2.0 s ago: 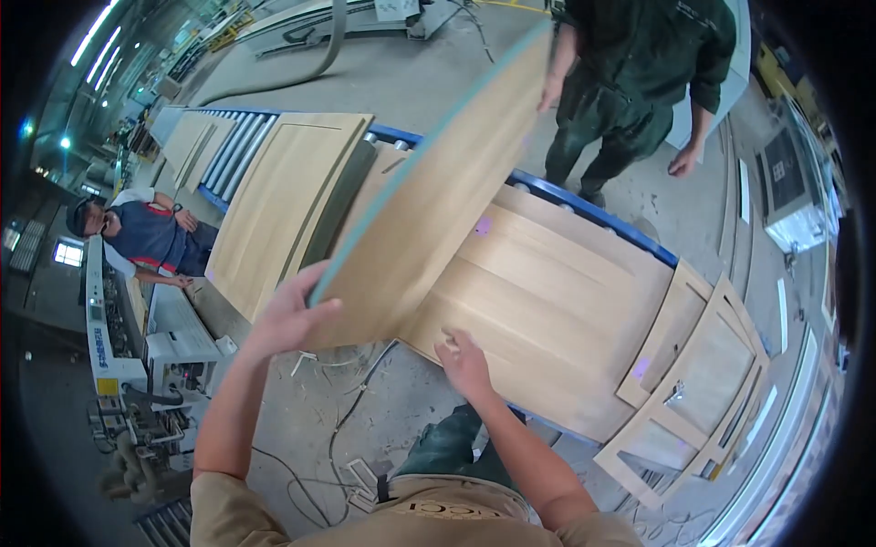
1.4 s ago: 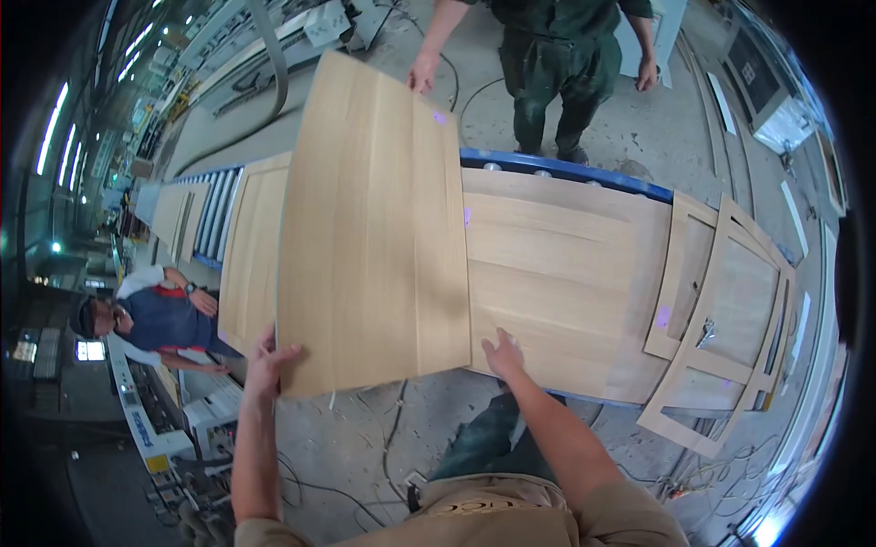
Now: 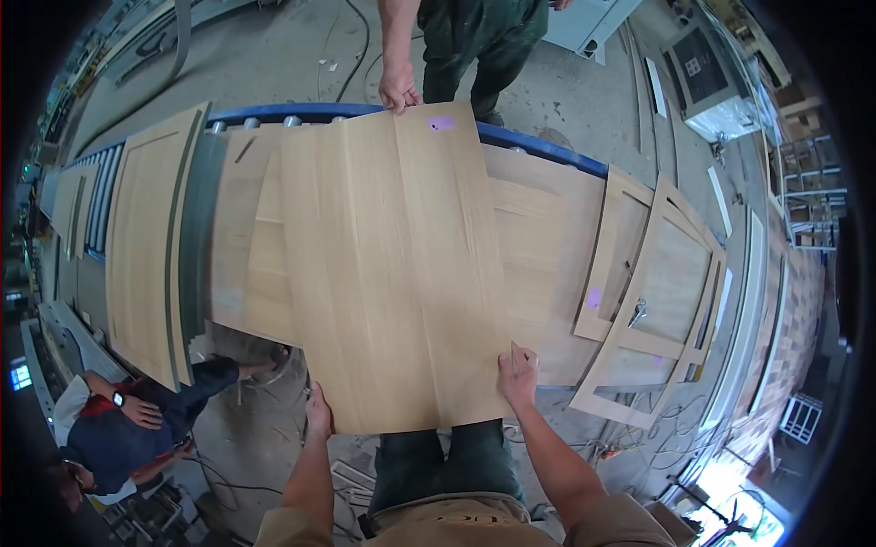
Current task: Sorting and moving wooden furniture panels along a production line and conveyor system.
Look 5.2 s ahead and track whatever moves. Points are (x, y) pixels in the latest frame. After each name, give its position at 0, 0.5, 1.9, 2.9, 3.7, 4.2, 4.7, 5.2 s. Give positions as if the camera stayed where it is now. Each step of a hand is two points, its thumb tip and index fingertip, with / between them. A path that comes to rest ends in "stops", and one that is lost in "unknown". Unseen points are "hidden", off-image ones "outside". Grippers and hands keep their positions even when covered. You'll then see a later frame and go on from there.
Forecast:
wooden panel with purple label: (397, 267) (395, 264) (390, 250) stops
left hand: (311, 384)/(327, 386) (323, 385)/(309, 384) (414, 297)/(389, 280) (413, 298)/(388, 280) unknown
right hand: (501, 360)/(513, 343) (522, 306)/(533, 285) (517, 282)/(528, 259) stops

